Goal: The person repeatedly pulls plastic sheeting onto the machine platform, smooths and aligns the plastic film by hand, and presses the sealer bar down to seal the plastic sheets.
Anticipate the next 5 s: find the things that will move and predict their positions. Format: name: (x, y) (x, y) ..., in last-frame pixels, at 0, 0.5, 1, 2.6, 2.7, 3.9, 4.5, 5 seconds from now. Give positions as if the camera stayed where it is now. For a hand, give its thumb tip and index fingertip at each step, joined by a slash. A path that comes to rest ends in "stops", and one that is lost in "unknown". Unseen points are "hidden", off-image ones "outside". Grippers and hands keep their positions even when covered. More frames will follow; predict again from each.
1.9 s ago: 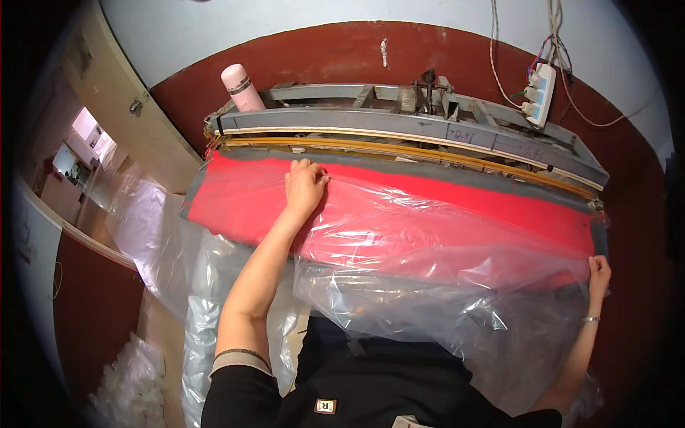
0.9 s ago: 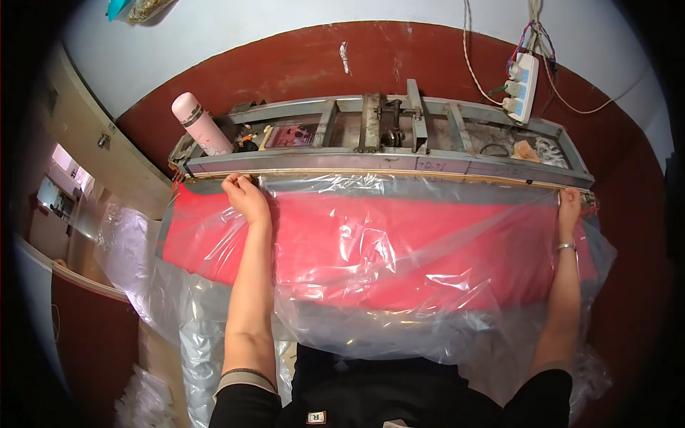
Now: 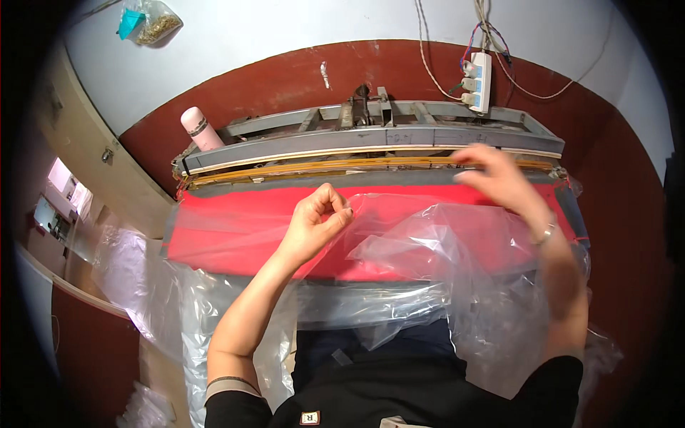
clear plastic sheet: (449, 273) (382, 278) (364, 256) (504, 277) (507, 276) (410, 304) (377, 280) (381, 280)
left hand: (351, 212)/(341, 213) (332, 220)/(322, 223) (259, 258)/(251, 251) (526, 265)/(525, 250) (540, 274)/(539, 260) (375, 350)/(383, 339) (186, 265)/(195, 256) (264, 257)/(262, 244)
right hand: (467, 181)/(461, 163) (347, 219)/(346, 222) (491, 171)/(494, 166) (567, 200)/(569, 207) stops

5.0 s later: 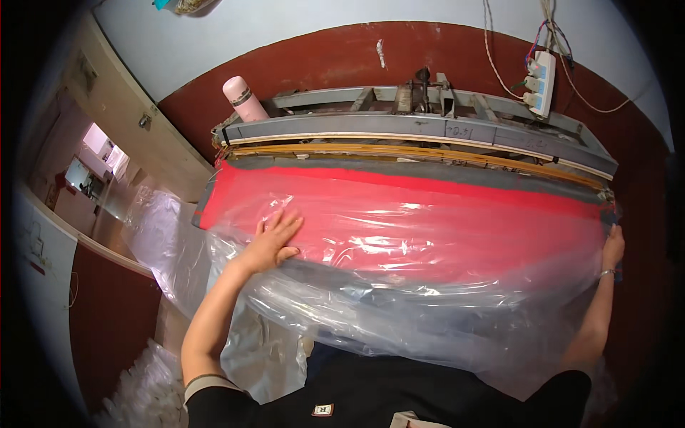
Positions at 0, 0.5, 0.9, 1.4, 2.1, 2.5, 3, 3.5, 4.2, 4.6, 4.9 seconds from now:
clear plastic sheet: (417, 278) (423, 274) (428, 274) (452, 265) (445, 244) (424, 247) (411, 280) (411, 286) (416, 274) stops
gray metal sealer bar: (423, 128) (423, 128) (423, 128) (423, 128) (425, 160) (423, 140) (420, 126) stops
left hand: (299, 240)/(300, 225) (323, 188)/(319, 186) (334, 187)/(329, 175) (286, 156)/(289, 162) (275, 150)/(273, 152) (274, 158)/(271, 158) (311, 243)/(310, 222) (281, 307)/(294, 302) (251, 208)/(250, 177) (281, 236)/(280, 218) (281, 206)/(282, 199)
right hand: (614, 225)/(614, 230) (617, 227)/(616, 230) (630, 243)/(626, 241) (610, 197)/(607, 201) (601, 193)/(605, 193) (571, 155)/(574, 151) (557, 223)/(561, 228) (586, 234)/(589, 242) (587, 234)/(591, 243) stops

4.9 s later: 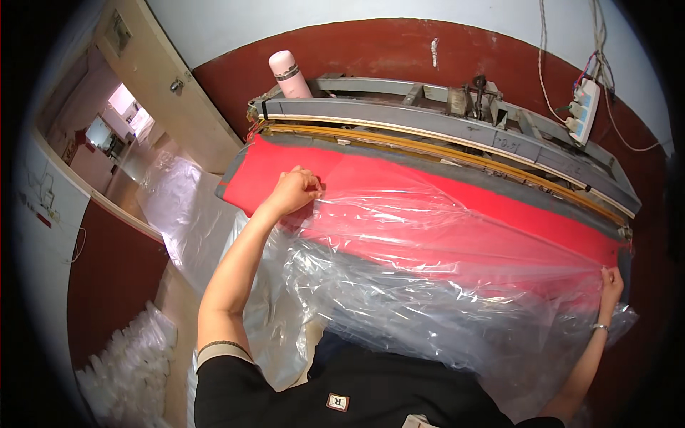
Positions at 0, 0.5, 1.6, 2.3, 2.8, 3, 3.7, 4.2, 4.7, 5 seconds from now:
clear plastic sheet: (439, 278) (451, 280) (466, 259) (462, 255) (449, 272) (454, 283) (479, 253) (521, 286) (520, 302) (534, 303)
gray metal sealer bar: (468, 131) (468, 131) (468, 131) (464, 151) (469, 133) stops
left hand: (315, 190)/(316, 182) (358, 164)/(352, 165) (328, 134)/(329, 138) (307, 133)/(306, 132) (345, 178)/(342, 173) (370, 193)/(378, 181) (383, 267)/(381, 243) (304, 240)/(310, 242) (426, 316)/(432, 309) (472, 325)/(473, 326)
right hand: (606, 269)/(608, 278) (611, 291)/(612, 301) (611, 221)/(609, 226) (612, 217)/(610, 219) (591, 342)/(592, 345) (599, 277)/(602, 281) (561, 152)/(555, 154) (623, 260)/(621, 266) stops

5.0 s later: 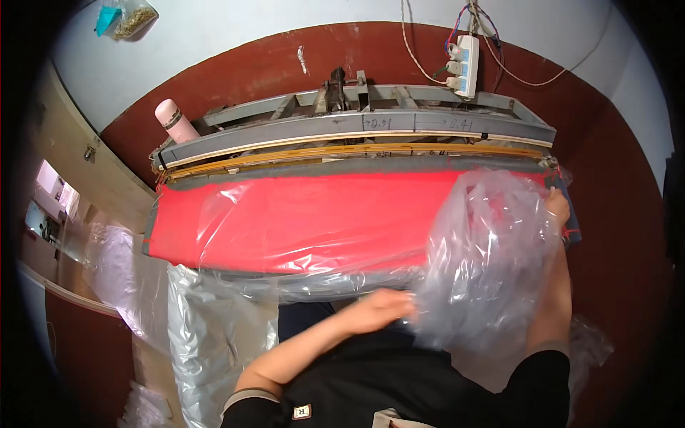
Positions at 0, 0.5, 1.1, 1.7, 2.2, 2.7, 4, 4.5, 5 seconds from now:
clear plastic sheet: (466, 262) (405, 264) (386, 263) (365, 255) (368, 259) (376, 260) (397, 236) (392, 236) (385, 237)
gray metal sealer bar: (348, 125) (348, 125) (348, 125) (348, 125) (348, 125) (348, 125) (351, 137) (352, 151) (350, 143)
left hand: (397, 304)/(402, 305) (298, 320)/(285, 292) (181, 293)/(213, 261) (200, 225)/(189, 219) (253, 233)/(240, 207) (233, 202)/(231, 196) (187, 176)/(189, 181) (186, 172)/(185, 178) (186, 178)/(183, 177)
right hand: (554, 186)/(555, 196) (551, 188)/(552, 193) (552, 188)/(554, 195) (554, 189)/(555, 195) (557, 189)/(558, 193) (569, 198)/(566, 202) (533, 154)/(532, 157) (536, 156)/(538, 158) (564, 187)/(565, 184)

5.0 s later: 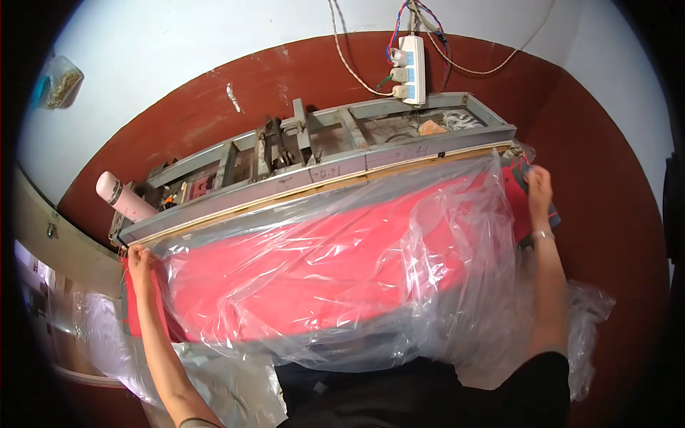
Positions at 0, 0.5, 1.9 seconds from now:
clear plastic sheet: (359, 273) (368, 283) (483, 332)
gray metal sealer bar: (300, 180) (292, 158) (292, 158)
left hand: (145, 252)/(142, 252) (143, 285)/(143, 282) (146, 345)/(146, 343)
right hand: (533, 175)/(533, 172) (474, 291)/(478, 289) (469, 192)/(462, 176)

